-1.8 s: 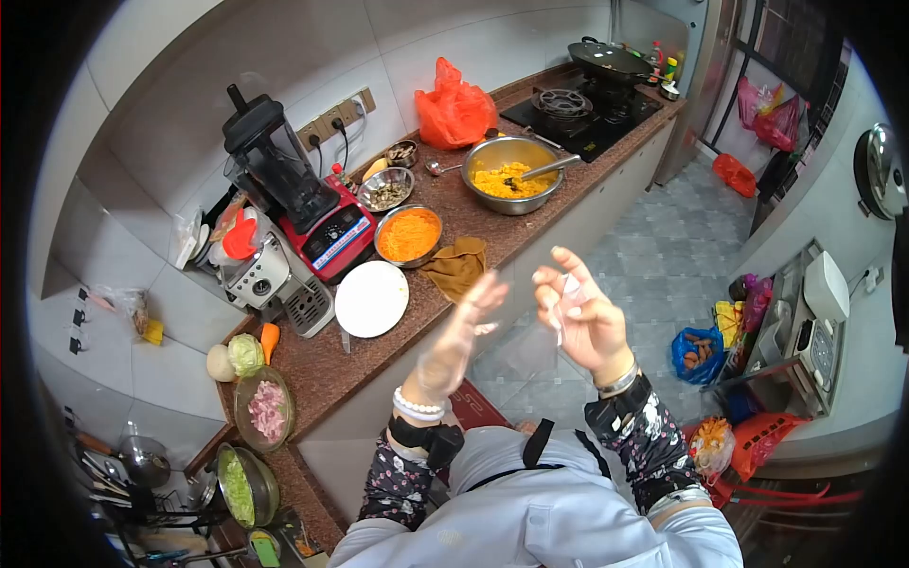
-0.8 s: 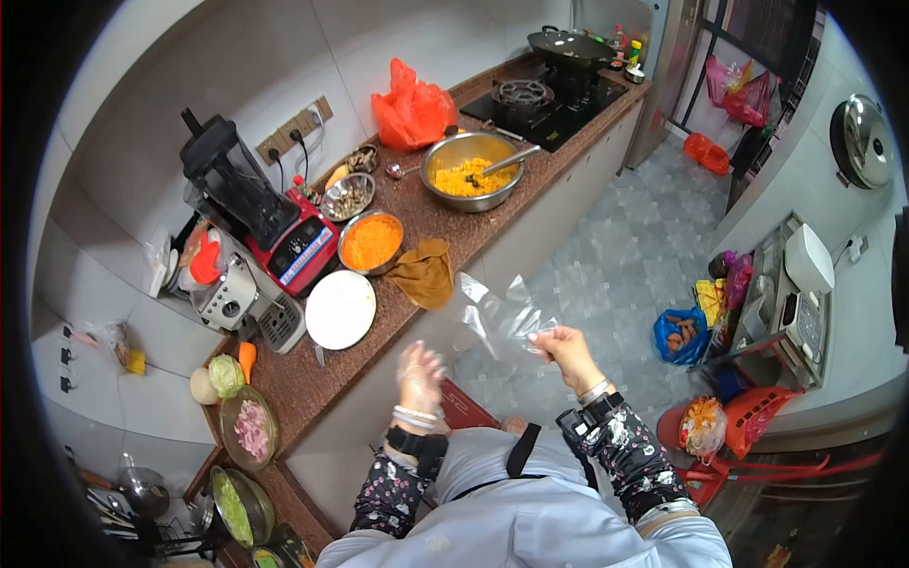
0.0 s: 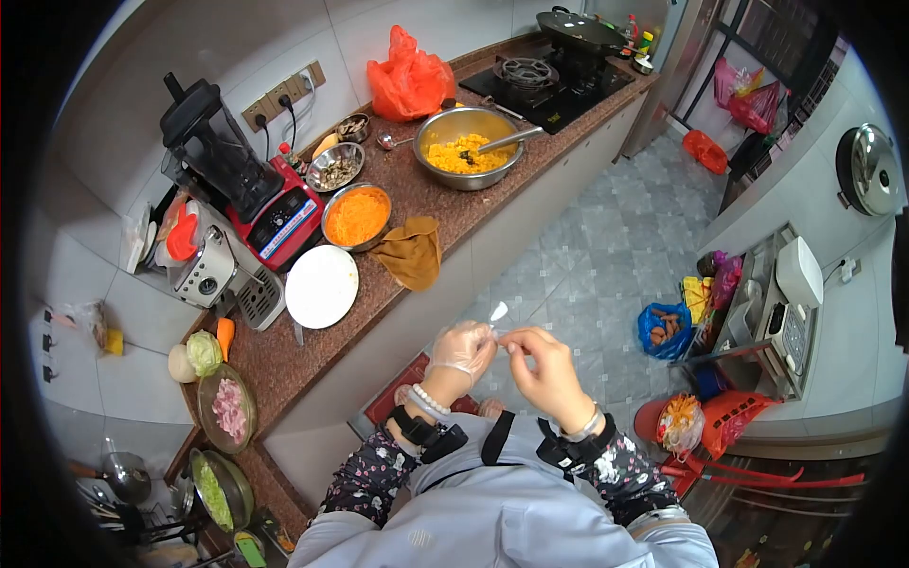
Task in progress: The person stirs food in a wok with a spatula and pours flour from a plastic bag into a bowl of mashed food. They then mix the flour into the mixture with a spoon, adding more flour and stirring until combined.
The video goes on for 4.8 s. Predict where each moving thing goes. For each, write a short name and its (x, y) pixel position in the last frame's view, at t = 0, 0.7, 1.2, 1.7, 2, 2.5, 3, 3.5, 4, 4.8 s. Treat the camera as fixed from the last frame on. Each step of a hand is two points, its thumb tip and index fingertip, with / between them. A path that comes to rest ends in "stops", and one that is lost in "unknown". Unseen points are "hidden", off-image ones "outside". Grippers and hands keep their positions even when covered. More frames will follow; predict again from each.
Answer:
left hand: (495, 338)/(486, 342) (487, 362)/(490, 355) (555, 357)/(546, 353) (562, 274)/(560, 265) (582, 203)/(582, 197) (599, 99)/(589, 98) (602, 72)/(594, 76) (610, 38)/(610, 33) (626, 52)/(630, 53) (656, 63)/(654, 53)
right hand: (517, 345)/(514, 329) (492, 331)/(479, 307) (599, 263)/(542, 236) (621, 214)/(583, 185) (634, 143)/(592, 124) (647, 72)/(633, 64) (660, 48)/(638, 29) (617, 21)/(610, 16) (631, 24)/(608, 23) (680, 39)/(661, 21)

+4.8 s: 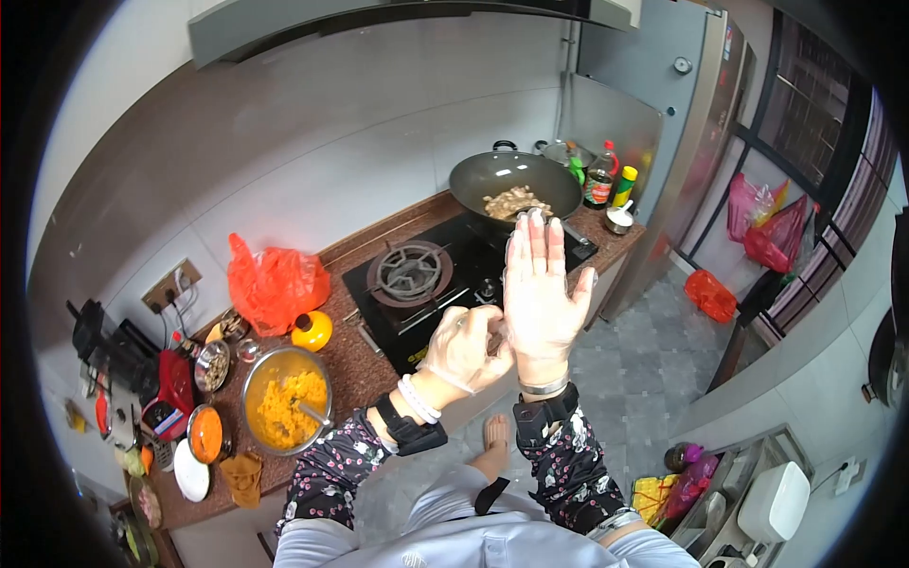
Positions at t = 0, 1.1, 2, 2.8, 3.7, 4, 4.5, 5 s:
metal spatula: (568, 231) (556, 192) (534, 179) (537, 179) (534, 160) (526, 186) (543, 183) (528, 187)
left hand: (510, 344)/(504, 326) (459, 306)/(456, 307) (440, 342)/(436, 347) (444, 347)/(442, 355) (452, 346)/(448, 353) (440, 357)/(438, 363) (433, 348)/(430, 355) (436, 349)/(433, 356)
right hand: (598, 263)/(553, 222) (580, 169)/(579, 169) (552, 170)/(552, 171) (561, 182)/(560, 181) (554, 160)/(555, 160) (548, 188)/(546, 187) (563, 183)/(560, 181) (550, 181)/(545, 179)

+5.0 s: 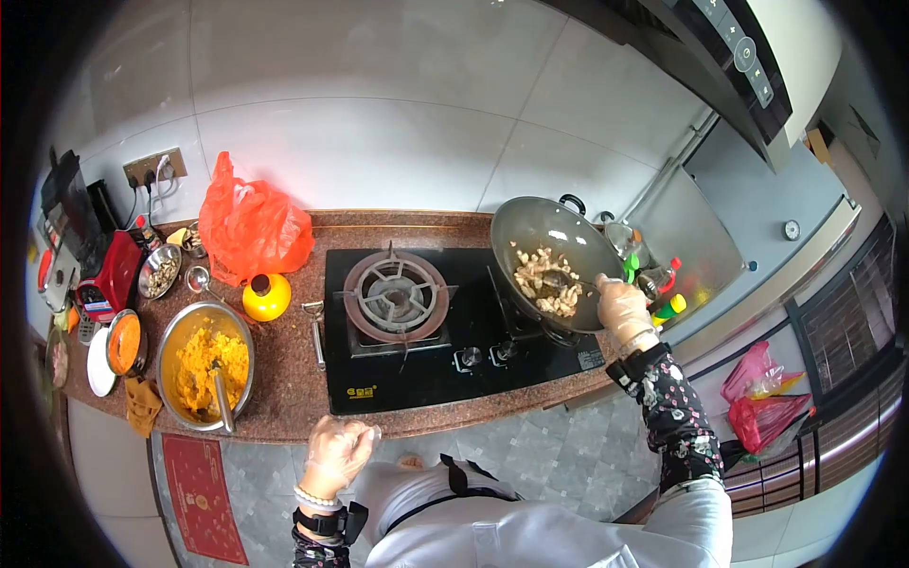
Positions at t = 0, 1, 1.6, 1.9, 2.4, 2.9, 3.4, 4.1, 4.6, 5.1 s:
metal spatula: (579, 283) (596, 274) (598, 286) (596, 276) (585, 254) (600, 267) (603, 287) (597, 306) (582, 337) (582, 337)
left hand: (374, 434)/(367, 440) (353, 442)/(347, 448) (351, 444)/(346, 448) (343, 447)/(337, 451) (347, 448)/(342, 454) (362, 444)/(355, 450) (378, 446)/(370, 451) (355, 524)/(349, 526) (276, 562)/(271, 556) (146, 439)/(144, 428)
right hand: (607, 294)/(603, 287) (620, 282)/(616, 276) (624, 294)/(619, 284) (622, 282)/(618, 277) (609, 260)/(605, 254) (626, 281)/(623, 273) (629, 300)/(624, 292) (618, 322)/(613, 310) (562, 394)/(585, 366) (222, 421)/(230, 395)

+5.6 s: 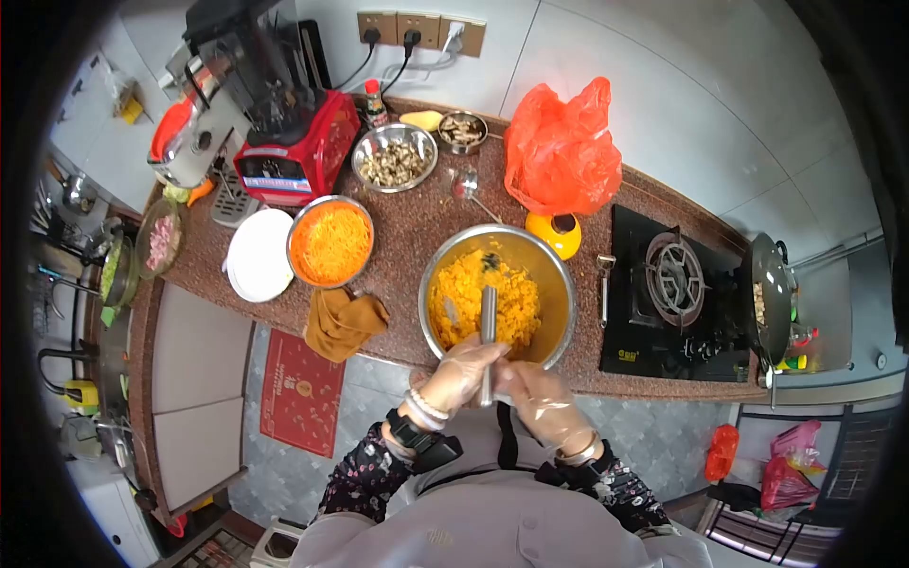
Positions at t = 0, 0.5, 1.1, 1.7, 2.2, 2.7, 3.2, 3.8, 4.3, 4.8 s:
red plastic bag: (561, 152) (561, 152) (571, 153) (582, 149) (607, 146) (586, 133) (589, 165) (543, 128) (581, 138) (527, 148)
clear plastic bag of flour: hidden hidden (559, 150) (547, 147) (566, 162) (587, 109) (566, 137) (626, 113) (618, 108) (572, 130)
metal spoon with thick handle: (489, 334) (469, 316) (454, 336) stops
empty clear plastic bag: hidden hidden hidden hidden hidden hidden hidden hidden (532, 141) (491, 172)
left hand: (503, 344)/(504, 351) (462, 343)/(452, 328) (535, 149)/(554, 138) (530, 149)/(530, 117) (565, 138)/(555, 125) (592, 64)/(594, 67) (583, 79)/(588, 86) (650, 5)/(652, 16) outside outside
right hand: (505, 376)/(509, 369) (583, 223)/(584, 217) (575, 197)/(580, 199) (543, 149)/(541, 142) (594, 196)/(585, 194) (626, 85)/(623, 83) (577, 181)/(602, 132) (562, 211)/(553, 196) (602, 175)/(600, 175) (570, 148)/(558, 127)

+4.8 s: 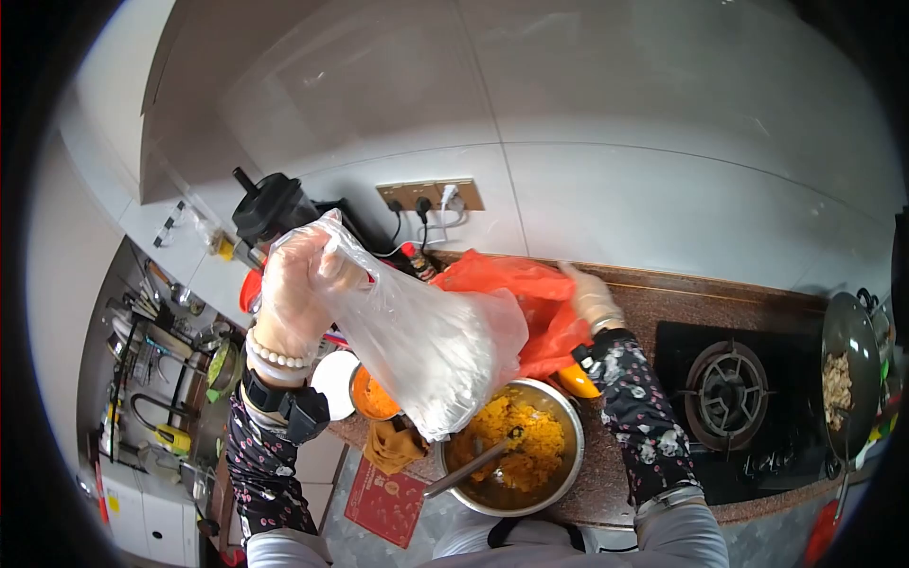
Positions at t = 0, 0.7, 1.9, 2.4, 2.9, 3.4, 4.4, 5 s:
red plastic bag: (525, 301) (564, 305) stops
clear plastic bag of flour: (423, 348) (363, 395) (363, 474) (476, 497) (534, 498) (511, 527) (529, 475) (537, 469)
empty clear plastic bag: (500, 327) (442, 396) (600, 294) stops
left hand: (324, 219)/(328, 238) (250, 287)/(262, 307) (278, 426)/(298, 406) (417, 504)/(439, 497) (492, 431)/(495, 432) (505, 505)/(502, 503) (496, 490)/(533, 475) (518, 492)/(543, 479)
right hand: (580, 285)/(567, 264) (487, 395)/(450, 341) (667, 351)/(669, 358) (561, 492)/(551, 476) (603, 515)/(599, 509) (531, 496)/(544, 479) (516, 457)/(513, 447) (522, 434)/(528, 419)

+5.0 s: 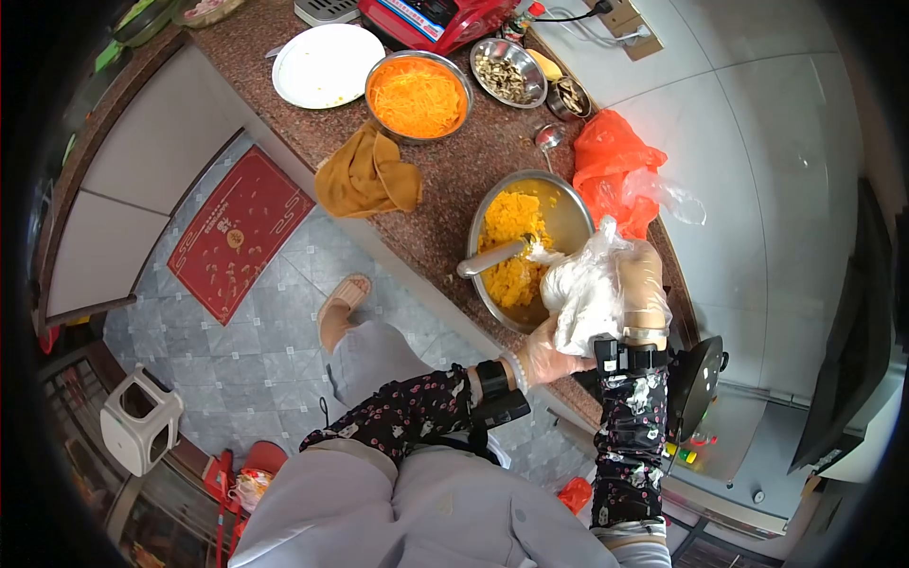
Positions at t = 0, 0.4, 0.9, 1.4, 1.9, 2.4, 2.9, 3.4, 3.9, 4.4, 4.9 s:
clear plastic bag of flour: (585, 291) (578, 292) (580, 301) (586, 299) (576, 300) (589, 281) (601, 290) (575, 329) (599, 314) (599, 312) (627, 299)
left hand: (566, 307)/(597, 304) (566, 309)/(595, 305) (555, 310)/(578, 311) (560, 300)/(585, 305) (571, 307)/(595, 311) (592, 286)/(613, 293) (589, 305)/(610, 308) (567, 345)/(578, 347) (583, 337)/(598, 341) (575, 328)/(590, 334) (590, 328)/(575, 283)
right hand: (618, 253)/(616, 243) (604, 254)/(606, 245) (610, 274)/(612, 262) (630, 279)/(626, 271) (601, 276)/(598, 269) (621, 252)/(617, 248) (650, 263)/(645, 263) (610, 326)/(610, 321) (654, 312)/(654, 302) (649, 297)/(646, 287) (686, 286)/(679, 285)

